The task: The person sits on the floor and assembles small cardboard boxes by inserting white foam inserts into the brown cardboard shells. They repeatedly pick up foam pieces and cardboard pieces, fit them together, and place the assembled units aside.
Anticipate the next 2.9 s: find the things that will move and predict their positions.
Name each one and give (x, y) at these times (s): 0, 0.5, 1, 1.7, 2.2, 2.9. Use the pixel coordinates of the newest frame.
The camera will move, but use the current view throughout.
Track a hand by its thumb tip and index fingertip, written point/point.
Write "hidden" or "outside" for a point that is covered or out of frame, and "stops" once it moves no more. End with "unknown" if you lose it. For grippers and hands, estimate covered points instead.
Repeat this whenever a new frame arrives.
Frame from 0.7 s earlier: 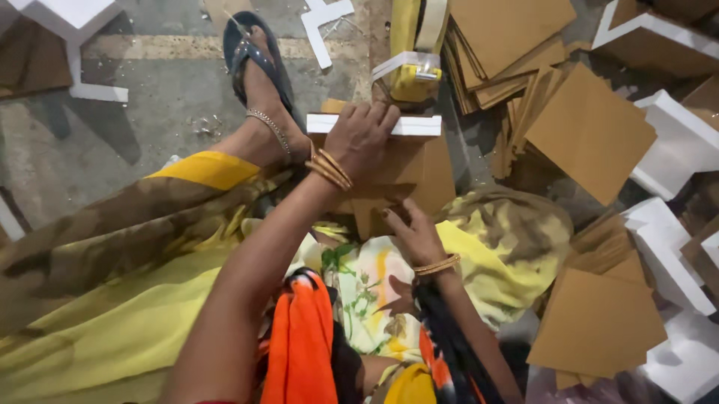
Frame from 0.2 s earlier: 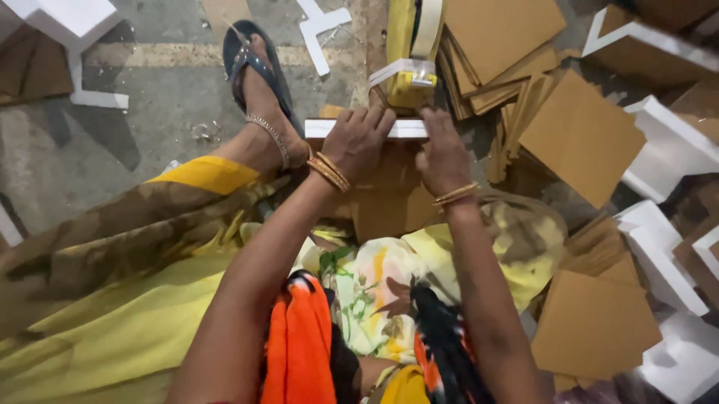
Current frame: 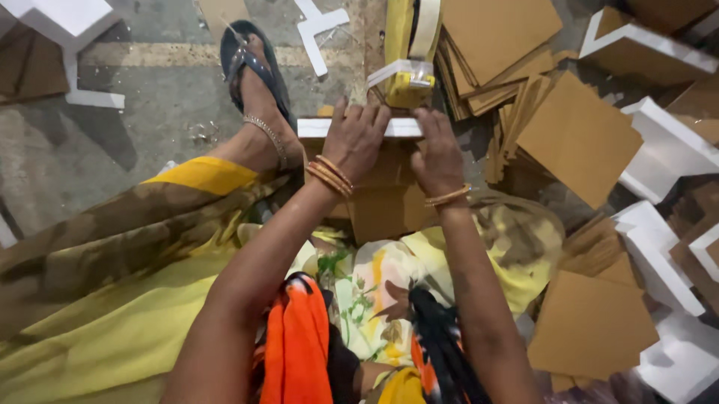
brown cardboard and white foam corner piece: (365, 141) (368, 142) (367, 133) (368, 134) (368, 140) (365, 156)
left hand: (376, 131)/(383, 109) (381, 134)/(389, 112) (381, 125)/(386, 105) (379, 132)/(388, 112) (383, 139)/(390, 122) (383, 154)/(393, 137)
right hand: (420, 152)/(419, 112) (440, 63)/(434, 69) (411, 156)/(411, 151) (422, 138)/(444, 98) (420, 127)/(445, 83) (413, 135)/(428, 96)

